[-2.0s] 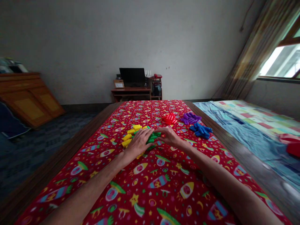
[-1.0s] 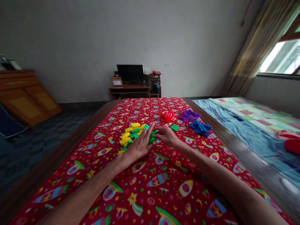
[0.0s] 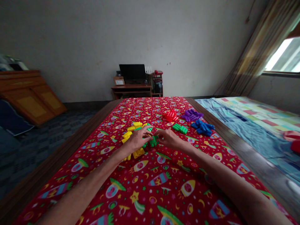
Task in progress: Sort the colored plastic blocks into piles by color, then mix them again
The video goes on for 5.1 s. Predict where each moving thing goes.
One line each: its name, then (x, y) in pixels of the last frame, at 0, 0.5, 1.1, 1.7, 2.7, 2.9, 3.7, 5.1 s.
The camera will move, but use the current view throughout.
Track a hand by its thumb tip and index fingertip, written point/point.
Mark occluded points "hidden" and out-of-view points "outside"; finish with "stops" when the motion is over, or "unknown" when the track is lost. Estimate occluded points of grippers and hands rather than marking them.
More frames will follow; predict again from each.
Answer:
green plastic block: (154, 141) (177, 131) hidden hidden hidden hidden hidden hidden
green plastic block: hidden (142, 142) (149, 137) (152, 134) (183, 130) hidden hidden hidden
green plastic block: hidden (138, 129) (138, 129) (138, 129) (137, 131) (145, 132) (171, 126) hidden
left hand: (153, 137)/(153, 129) (142, 145)/(143, 141) (147, 141)/(151, 136) (150, 136)/(150, 136) (138, 132)/(140, 130) (145, 130)/(145, 129) (142, 142)/(142, 138) (136, 135)/(137, 134)
right hand: (159, 140)/(153, 138) (181, 126)/(178, 127) (158, 133)/(160, 138) (169, 125)/(172, 127) (181, 120)/(183, 125) (163, 126)/(163, 127) (179, 126)/(172, 125) (164, 129)/(165, 134)

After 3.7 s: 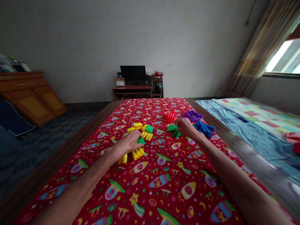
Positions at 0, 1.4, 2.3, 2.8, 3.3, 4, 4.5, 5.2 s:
green plastic block: (129, 150) (129, 150) (129, 150) (143, 140) (149, 147) (184, 129) hidden hidden
left hand: (142, 143)/(142, 139) (137, 136)/(138, 135) (128, 148)/(129, 146) (147, 135)/(145, 130) (152, 137)/(153, 135) (141, 131)/(143, 132) (152, 129)/(154, 125) (137, 120)/(138, 119)
right hand: (180, 127)/(172, 126) (164, 130)/(165, 135) (177, 123)/(178, 126) (154, 134)/(155, 137) (153, 147)/(155, 148) (182, 122)/(184, 126) (173, 123)/(173, 126) (176, 122)/(177, 126)

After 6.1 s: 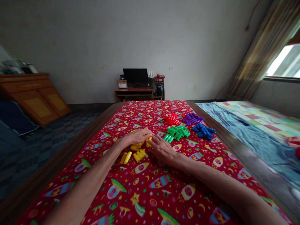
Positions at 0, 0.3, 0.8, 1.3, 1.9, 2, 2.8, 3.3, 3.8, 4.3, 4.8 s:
yellow plastic block: (149, 142) (149, 142) (149, 142) (146, 146) hidden hidden hidden (195, 150) stops
yellow plastic block: hidden (148, 137) (148, 137) (148, 137) (148, 137) (148, 137) (148, 137) (156, 142) (200, 147) (200, 147) hidden
yellow plastic block: (139, 155) (139, 155) (139, 155) (139, 155) (139, 155) (139, 155) (139, 155) (139, 155) (139, 155) (138, 156) (197, 139)
left hand: (151, 136)/(153, 137) (137, 135)/(142, 130) (126, 136)/(132, 131) stops
right hand: (149, 150)/(147, 146) (155, 145)/(152, 143) (172, 135)/(169, 136) (151, 151)/(150, 146) (146, 151)/(143, 147) (148, 151)/(145, 149) (172, 150)/(170, 151) (156, 145)/(156, 143) (198, 149)/(195, 143) (138, 163)/(137, 157) (196, 141)/(193, 138)

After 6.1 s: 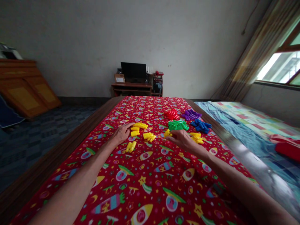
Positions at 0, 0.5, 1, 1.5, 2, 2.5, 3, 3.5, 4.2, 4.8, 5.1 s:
yellow plastic block: (168, 134) (193, 135) (193, 135) hidden hidden hidden hidden hidden hidden hidden hidden
yellow plastic block: (147, 136) (147, 136) (147, 135) (174, 137) (189, 141) (189, 141) hidden hidden hidden hidden hidden
yellow plastic block: (152, 138) (152, 138) (152, 138) (152, 138) (152, 138) (161, 141) (198, 141) (200, 144) hidden hidden hidden
yellow plastic block: (131, 147) (131, 147) (131, 147) (131, 147) (131, 147) (131, 147) (131, 147) (131, 147) (196, 131) (199, 136) hidden
right hand: (167, 138)/(174, 142) (192, 136)/(195, 135) (153, 142)/(150, 135) (176, 140)/(170, 136) (190, 144)/(181, 140) (158, 144)/(156, 145) (197, 145)/(197, 144) (153, 146)/(150, 142) (193, 134)/(193, 133) (196, 139)/(194, 138) (191, 132)/(187, 132)

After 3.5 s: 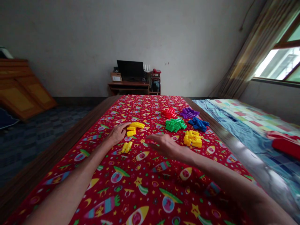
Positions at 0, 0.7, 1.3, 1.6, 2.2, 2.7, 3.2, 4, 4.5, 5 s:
yellow plastic block: (127, 147) (193, 129) (196, 135) hidden hidden hidden hidden hidden hidden hidden
yellow plastic block: (131, 133) (131, 133) (131, 133) (131, 133) (136, 141) (135, 142) (138, 140) (159, 135) (202, 135) hidden
yellow plastic block: hidden (135, 124) (135, 124) (133, 125) (144, 134) (149, 131) (199, 128) (206, 139) hidden hidden
yellow plastic block: hidden hidden hidden hidden (142, 137) (147, 135) (147, 135) (152, 136) (156, 137) (169, 143)
left hand: (125, 129)/(131, 123) (125, 129)/(131, 121) (128, 130)/(134, 124) (129, 128)/(132, 124) (141, 133)/(143, 132) (140, 140)/(143, 136) (142, 138)/(144, 134) (168, 139)/(163, 132) (154, 137)/(160, 136) (169, 144)/(168, 141)
right hand: (150, 146)/(147, 142) (190, 133)/(190, 132) (194, 137)/(191, 137) (188, 131)/(184, 131) (143, 141)/(140, 131) (148, 132)/(150, 133) (198, 124)/(201, 127) (164, 147)/(159, 142) (202, 132)/(201, 134) (185, 136)/(182, 137)

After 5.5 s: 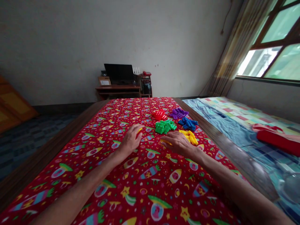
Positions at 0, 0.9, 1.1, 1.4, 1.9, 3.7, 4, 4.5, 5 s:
yellow plastic block: (165, 144) (168, 142) (169, 142) (170, 141) (171, 133) hidden hidden hidden hidden
yellow plastic block: (139, 131) (149, 132) (162, 142) (190, 129) (189, 132) hidden hidden hidden hidden
left hand: (141, 133)/(145, 129) (147, 138)/(146, 139) (159, 143)/(159, 142) (167, 147)/(169, 138) (172, 137)/(171, 132) (139, 140)/(144, 143) stops
right hand: (164, 143)/(164, 142) (158, 147)/(150, 139) (163, 143)/(158, 139) (186, 126)/(189, 130) (189, 124)/(194, 133) (175, 116)/(169, 116) (174, 112)/(171, 111) (180, 114)/(180, 111) (203, 100)/(198, 104)

